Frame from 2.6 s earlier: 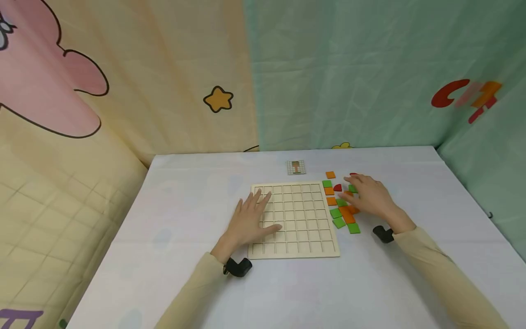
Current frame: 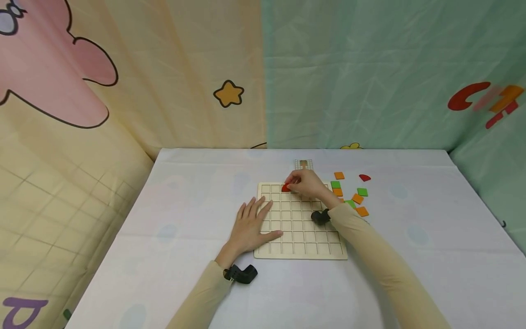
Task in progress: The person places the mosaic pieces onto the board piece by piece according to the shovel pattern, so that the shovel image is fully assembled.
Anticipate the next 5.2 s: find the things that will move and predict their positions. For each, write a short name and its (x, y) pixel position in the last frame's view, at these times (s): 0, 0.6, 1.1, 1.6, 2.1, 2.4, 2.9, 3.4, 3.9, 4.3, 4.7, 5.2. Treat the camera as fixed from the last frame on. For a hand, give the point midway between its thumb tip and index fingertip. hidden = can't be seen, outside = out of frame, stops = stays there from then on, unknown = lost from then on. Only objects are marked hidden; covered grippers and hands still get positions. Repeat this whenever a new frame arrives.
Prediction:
green square tile: (335, 184) (335, 184) (335, 184) (336, 183) (336, 183) (336, 185) (337, 186) (318, 183) (296, 187) stops
right hand: (285, 186) (285, 187) (285, 187) (322, 182) (334, 185) (335, 185) (337, 185) (320, 183) (296, 185) stops

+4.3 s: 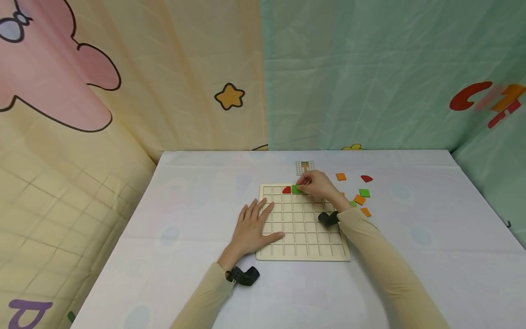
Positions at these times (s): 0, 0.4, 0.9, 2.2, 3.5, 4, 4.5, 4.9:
red quarter-circle tile: (367, 178) (367, 178) (367, 178) (367, 177) (369, 184) (338, 184) (310, 187) (305, 189)
right hand: (296, 187) (296, 188) (295, 190) (363, 179) (369, 188) (338, 185) (310, 188) (305, 189)

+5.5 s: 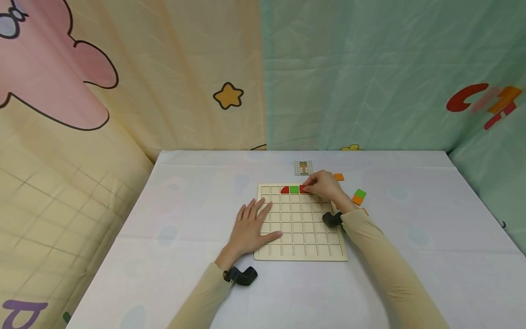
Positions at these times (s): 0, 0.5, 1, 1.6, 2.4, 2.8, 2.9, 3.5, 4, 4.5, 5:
green square tile: (349, 205) (349, 205) (349, 205) (349, 204) (349, 201) (351, 201) (350, 200) (330, 193) (300, 197) (287, 197) (285, 197)
right hand: (302, 189) (302, 192) (331, 185) (348, 204) (350, 203) (352, 203) (353, 200) (333, 194) (302, 196) (288, 195) (286, 196)

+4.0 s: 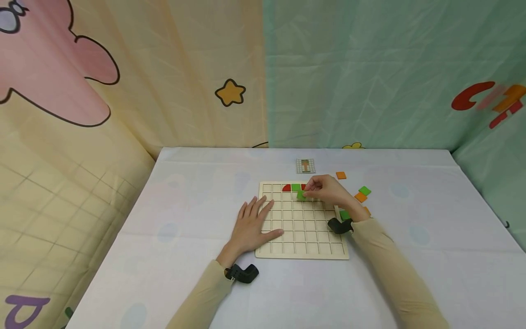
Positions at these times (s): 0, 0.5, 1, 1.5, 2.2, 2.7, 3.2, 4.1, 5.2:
green square tile: (302, 196) (288, 195) stops
orange square tile: (341, 175) (341, 175) (341, 175) (341, 175) (341, 176) (341, 177) (342, 181) (331, 182) (297, 196)
right hand: (304, 195) (289, 194) (287, 195) (288, 196) (325, 176) (340, 176) (342, 181) (332, 182) (297, 194)

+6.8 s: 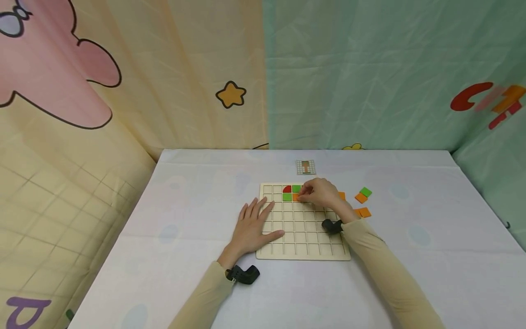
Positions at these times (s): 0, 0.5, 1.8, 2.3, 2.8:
green square tile: (366, 192) hidden (366, 189) (349, 187) (315, 193)
right hand: (298, 198) (340, 188) (365, 191) (349, 187) (317, 195)

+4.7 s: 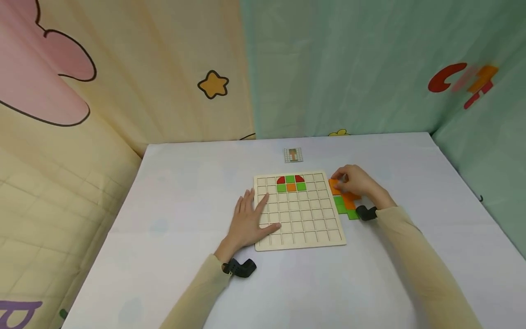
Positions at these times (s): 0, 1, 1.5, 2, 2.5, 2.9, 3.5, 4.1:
orange square tile: (333, 183) (286, 195) stops
orange square tile: (335, 191) (335, 191) (335, 191) (335, 191) (335, 191) (336, 191) (337, 188) (301, 194)
right hand: (332, 182) (287, 194) (282, 195) (286, 198) (325, 185) (335, 191) (338, 188) (303, 194)

